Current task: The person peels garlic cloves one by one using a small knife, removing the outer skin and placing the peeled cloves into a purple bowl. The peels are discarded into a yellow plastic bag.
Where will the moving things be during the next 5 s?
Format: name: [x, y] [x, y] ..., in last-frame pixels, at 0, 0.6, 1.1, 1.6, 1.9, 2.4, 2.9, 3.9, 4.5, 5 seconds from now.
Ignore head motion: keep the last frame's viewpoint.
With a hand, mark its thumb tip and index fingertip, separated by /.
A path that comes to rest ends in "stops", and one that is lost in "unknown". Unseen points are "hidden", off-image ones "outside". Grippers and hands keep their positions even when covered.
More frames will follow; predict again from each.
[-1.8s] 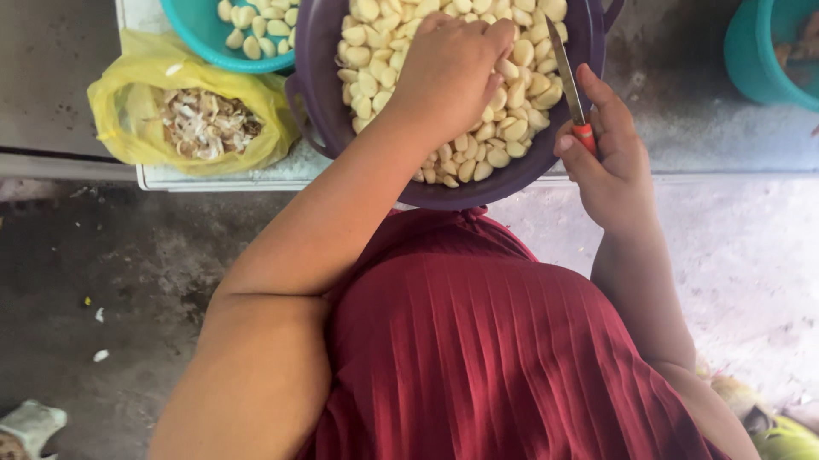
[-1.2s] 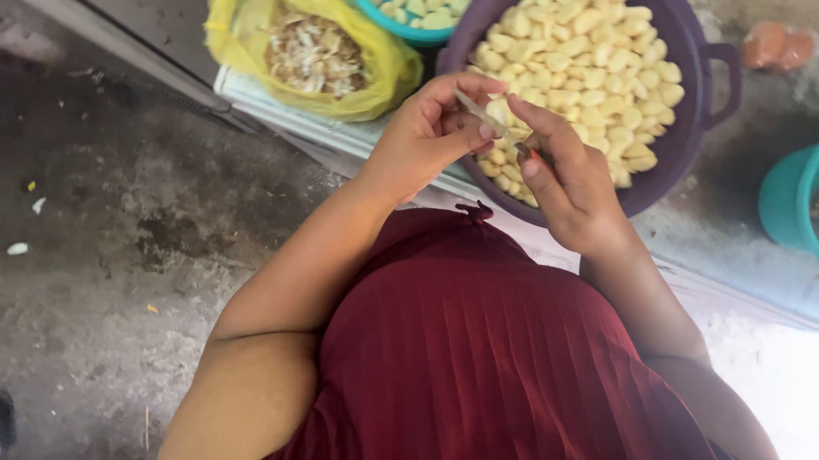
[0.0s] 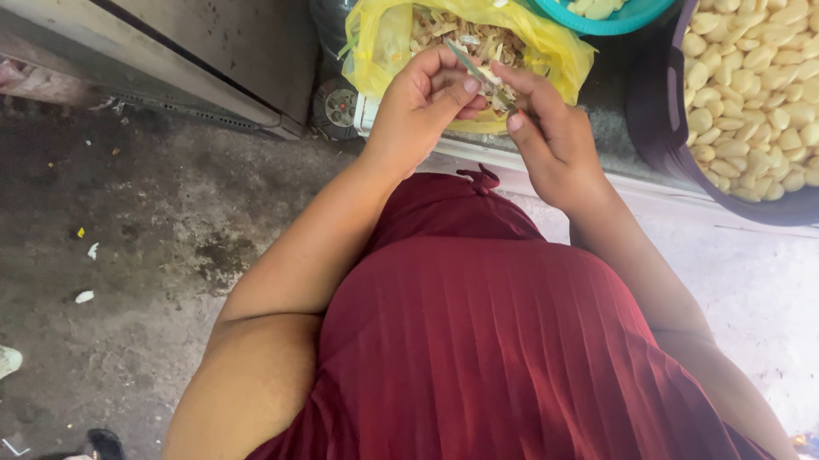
small knife with orange handle: [493, 88] [514, 98] [523, 74] [523, 83] [511, 69] [523, 80] [528, 80] [619, 109] [596, 101] [564, 105]
yellow plastic bag of peels: [463, 57] [463, 57] [463, 57] [463, 57] [463, 57] [463, 57] [463, 57] [463, 57] [463, 57] [475, 73]
garlic clove: [486, 79] [481, 74] [486, 73] [468, 79] [474, 85] [472, 84] [477, 82] hidden hidden hidden
left hand: [474, 82]/[476, 66] [478, 84]/[475, 68] [478, 86]/[488, 52] [472, 92]/[470, 60] [478, 103]/[480, 69] [475, 100]/[468, 52] [476, 103]/[461, 44] outside [510, 48]/[506, 43] [422, 70]/[428, 54]
right hand: [514, 119]/[503, 69] [525, 105]/[506, 78] [540, 96]/[516, 68] [530, 95]/[529, 75] [527, 96]/[522, 68] [527, 92]/[526, 74] [528, 94]/[529, 74] [605, 129]/[616, 89] [581, 125]/[594, 85] [554, 129]/[569, 96]

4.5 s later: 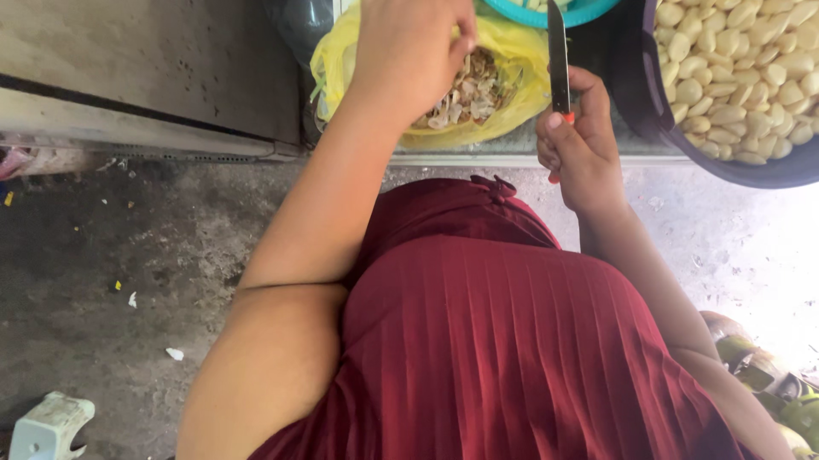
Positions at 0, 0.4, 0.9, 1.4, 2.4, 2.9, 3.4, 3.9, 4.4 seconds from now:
small knife with orange handle: [559, 87] [532, 96] [532, 69] [519, 97] [637, 93] outside outside outside outside
left hand: [468, 50]/[463, 46] [389, 84]/[391, 68] [375, 76]/[368, 48] [386, 69]/[384, 22] [483, 81]/[487, 25] [790, 39]/outside outside outside outside
right hand: [548, 113]/[555, 73] [527, 120]/[536, 87] [511, 94]/[512, 48] [515, 110]/[529, 56] [633, 154]/[638, 60] outside outside outside outside

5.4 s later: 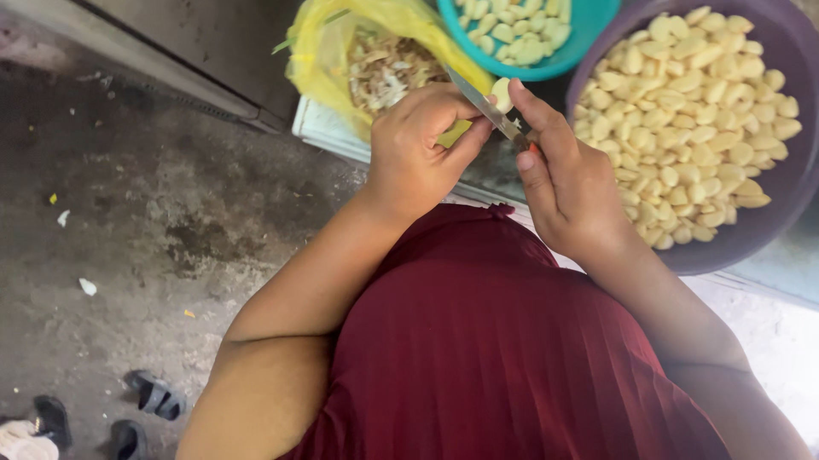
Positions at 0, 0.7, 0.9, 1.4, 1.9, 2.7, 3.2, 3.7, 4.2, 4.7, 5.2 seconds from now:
small knife with orange handle: [500, 121] [296, 144] [259, 166] [218, 290] [219, 271] [243, 202] [372, 91] [507, 29] [526, 33] [722, 116] outside
garlic clove: [502, 95] [290, 142] [253, 177] [211, 301] [195, 306] [198, 206] [316, 81] [450, 8] [461, 14] hidden hidden
left hand: [491, 118]/[483, 108] [297, 157]/[285, 156] [259, 185]/[248, 186] [221, 304]/[213, 312] [208, 308]/[185, 313] [207, 221]/[178, 196] [314, 102]/[302, 62] [443, 20]/outside [456, 21]/outside outside outside
right hand: [523, 151]/[522, 85] [340, 163]/[298, 124] [305, 175]/[258, 157] [248, 276]/[207, 284] [243, 265]/[215, 267] [261, 206]/[227, 188] [394, 93]/[352, 70] [521, 54]/[502, 27] [550, 58]/[527, 25] [712, 151]/[711, 93] outside

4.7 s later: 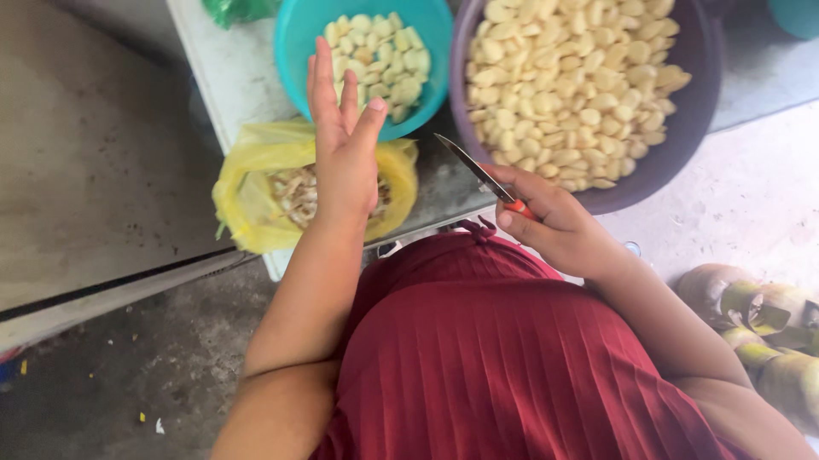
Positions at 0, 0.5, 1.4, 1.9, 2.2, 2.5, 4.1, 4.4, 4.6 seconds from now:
small knife with orange handle: [493, 185] [631, 121] [486, 149] [370, 211] [321, 207] hidden [432, 172] [599, 143] [681, 137]
garlic clove: hidden hidden [485, 139] [341, 189] [308, 192] [308, 189] hidden hidden hidden
left hand: [384, 100]/[324, 38] [522, 13]/outside [479, 156]/[464, 137] [344, 213]/[311, 186] [305, 211]/[286, 189] [302, 209]/[283, 182] unknown
right hand: [498, 217]/[480, 169] [630, 157]/[628, 95] [514, 169]/[489, 119] [393, 221]/[355, 174] [344, 220]/[316, 192] [346, 217]/[320, 178] [455, 182]/[422, 154] [614, 159]/[590, 125] [679, 166]/[670, 117]

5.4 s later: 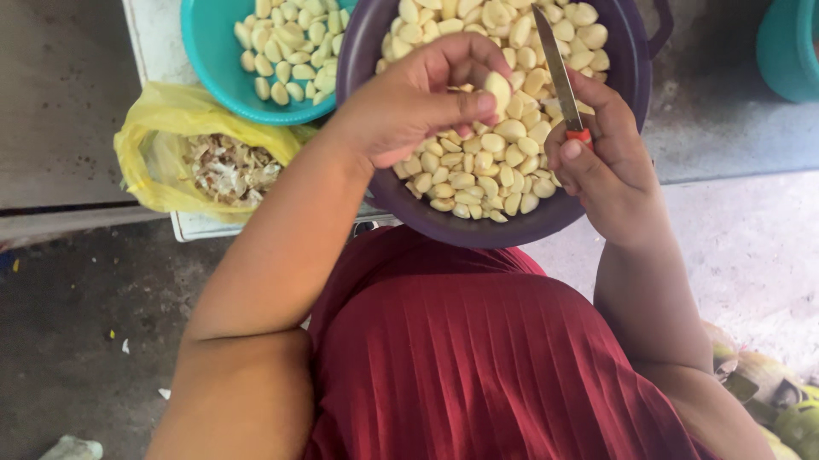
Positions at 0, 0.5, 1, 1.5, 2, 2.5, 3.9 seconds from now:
small knife with orange handle: [568, 106] [544, 108] [512, 12] [531, 12] [328, 170] [239, 197] hidden
garlic clove: [495, 92] [461, 102] hidden hidden hidden hidden hidden
garlic clove: hidden hidden hidden [477, 61] [288, 191] [215, 201] [226, 177]
left hand: [491, 96]/[506, 72] [440, 105]/[469, 75] [390, 43]/[371, 4] [433, 116]/[435, 70] [290, 195]/[270, 189] [219, 207]/[196, 210] [228, 187]/[215, 171]
right hand: [571, 142]/[567, 77] [540, 147]/[549, 83] [491, 45]/[504, 29] [479, 64]/outside [345, 203]/[324, 127] [257, 211]/[243, 190] [238, 201]/[213, 175]

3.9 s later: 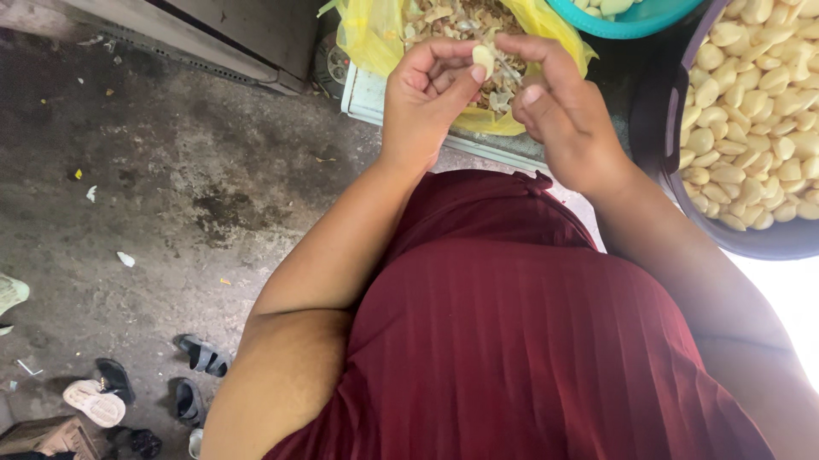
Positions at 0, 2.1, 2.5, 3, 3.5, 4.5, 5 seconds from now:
small knife with orange handle: hidden outside outside outside outside outside [617, 109]
garlic clove: hidden hidden hidden hidden outside [811, 76] [614, 61]
left hand: [477, 73]/[474, 48] [800, 57]/[799, 55] [772, 90]/[788, 78] [756, 106]/[790, 88] outside [804, 76]/outside [599, 65]/[615, 25]
right hand: [528, 90]/[507, 49] [799, 101]/outside [793, 89]/outside outside outside outside [634, 136]/[655, 54]

